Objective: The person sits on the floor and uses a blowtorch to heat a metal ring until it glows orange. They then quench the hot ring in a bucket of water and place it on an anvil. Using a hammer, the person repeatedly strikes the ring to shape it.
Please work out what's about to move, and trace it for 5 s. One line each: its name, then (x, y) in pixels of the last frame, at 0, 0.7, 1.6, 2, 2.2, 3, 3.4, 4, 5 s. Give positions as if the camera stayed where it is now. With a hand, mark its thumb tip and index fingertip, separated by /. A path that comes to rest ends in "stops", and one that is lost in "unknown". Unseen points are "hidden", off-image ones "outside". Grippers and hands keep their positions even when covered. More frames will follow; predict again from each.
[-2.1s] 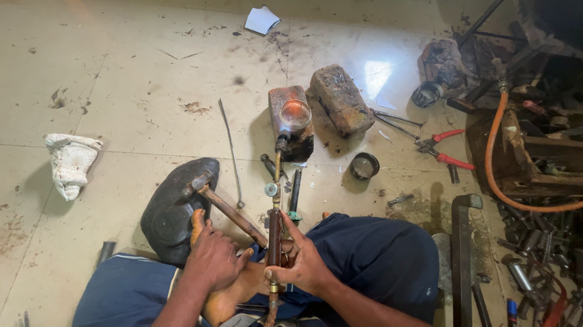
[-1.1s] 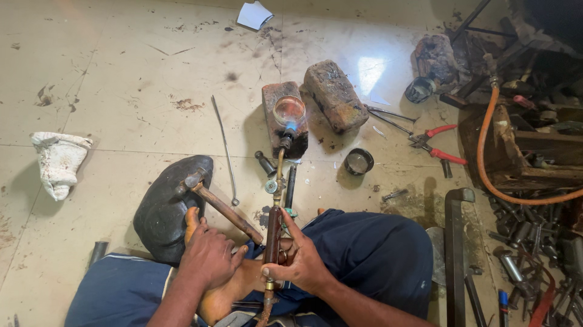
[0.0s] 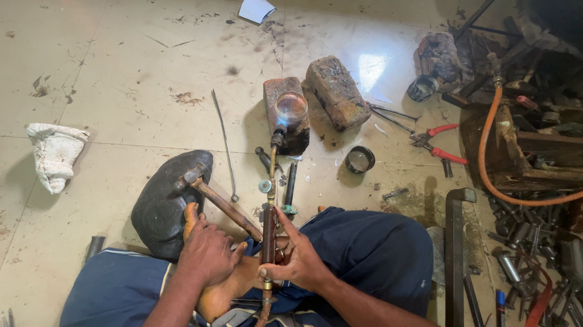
right hand: (262, 270)/(277, 208) (264, 269)/(278, 208) (262, 263)/(273, 201) (261, 259)/(272, 199) (261, 258)/(274, 198) (262, 264)/(281, 204) (256, 275)/(277, 210) (255, 274)/(275, 209) (258, 266)/(280, 206)

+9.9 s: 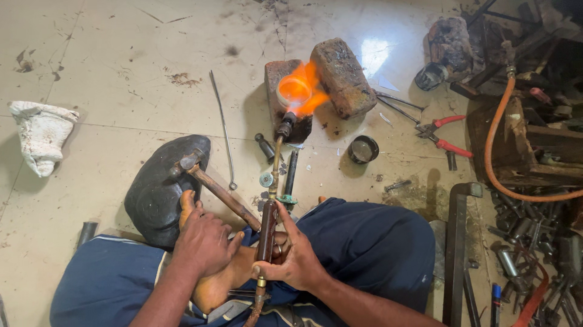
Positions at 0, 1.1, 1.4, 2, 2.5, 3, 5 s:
gas blowtorch with brown handle: (270, 214) (268, 213) (263, 213) (271, 206) (255, 218) (287, 223) (32, 275)
left hand: (241, 236)/(226, 236) (242, 235)/(226, 234) (241, 235)/(225, 235) (242, 232)/(226, 233) (267, 236)/(258, 217) (282, 253)/(276, 223) (50, 292)/(26, 281)
right hand: (258, 267)/(280, 202) (256, 265)/(279, 200) (254, 265)/(274, 199) (258, 256)/(281, 192) (270, 279)/(279, 224) (301, 224)/(298, 190) (309, 220)/(323, 219)

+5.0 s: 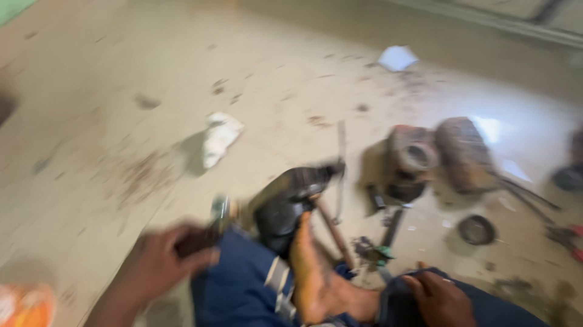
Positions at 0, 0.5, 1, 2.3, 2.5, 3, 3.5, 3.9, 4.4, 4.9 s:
gas blowtorch with brown handle: (205, 236) (117, 196) (153, 214) stops
wide silver metal ring: (417, 157) (417, 157) (417, 157) (418, 156) (418, 155) (378, 152) (332, 149) (295, 146) (146, 194) outside
steel tweezers: hidden (145, 277) (144, 282) (436, 170) (433, 169) (385, 161) (340, 155) (305, 149) (119, 212) outside
white and orange plastic bucket: (25, 307) (25, 307) (25, 307) (25, 307) (25, 307) (25, 307) outside outside outside outside
left hand: (219, 253)/(203, 239) (136, 202)/(110, 196) (163, 255)/(136, 246) (246, 265)/(241, 263) (243, 261)/(241, 261) (194, 278)/(172, 268) outside outside outside outside

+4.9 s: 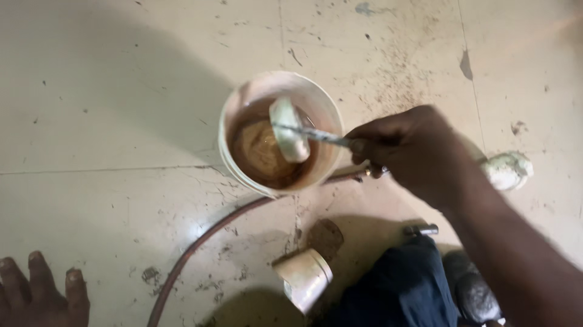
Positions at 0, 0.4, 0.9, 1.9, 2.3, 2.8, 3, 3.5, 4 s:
wide silver metal ring: (290, 130) (283, 145) (290, 141) (323, 130) (316, 140) (390, 163) (455, 205) outside outside
steel tweezers: (321, 135) (296, 149) (308, 146) (362, 141) (353, 151) (435, 188) (489, 238) outside outside
left hand: (90, 269)/(81, 240) (90, 258)/(79, 233) (92, 266)/(80, 240) (95, 263)/(81, 235) (94, 263)/(79, 234) (88, 250)/(62, 217) unknown
right hand: (357, 147)/(343, 144) (301, 142)/(294, 140) (313, 142)/(313, 141) (382, 165)/(371, 158) (372, 171)/(362, 166) (474, 230)/(460, 225) (549, 297)/(535, 287) outside outside

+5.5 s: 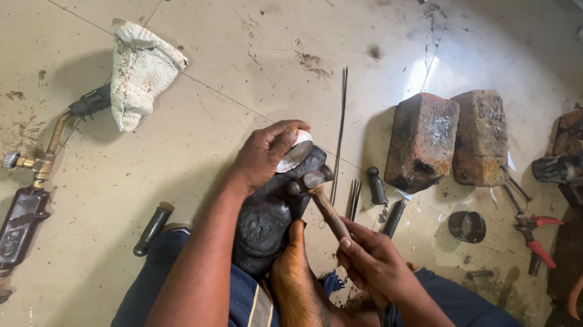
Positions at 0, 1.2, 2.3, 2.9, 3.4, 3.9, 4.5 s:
wide silver metal ring: (293, 151) (295, 151) (247, 173) (266, 178) (271, 161) (251, 146) (284, 179)
wooden-handled hammer: (330, 213) (341, 190) outside (481, 229) (437, 233) (435, 238) (435, 238)
left hand: (295, 130)/(308, 128) (299, 118)/(311, 131) (235, 169)/(234, 144) (247, 167)/(262, 151) (249, 152)/(261, 130) (221, 142)/(231, 118) (273, 165)/(290, 149)
right hand: (346, 243)/(338, 219) (342, 223)/(348, 194) (508, 299)/(478, 278) (451, 218)/(449, 221) (423, 226)/(434, 214) (389, 221)/(408, 188) (300, 187)/(304, 138)

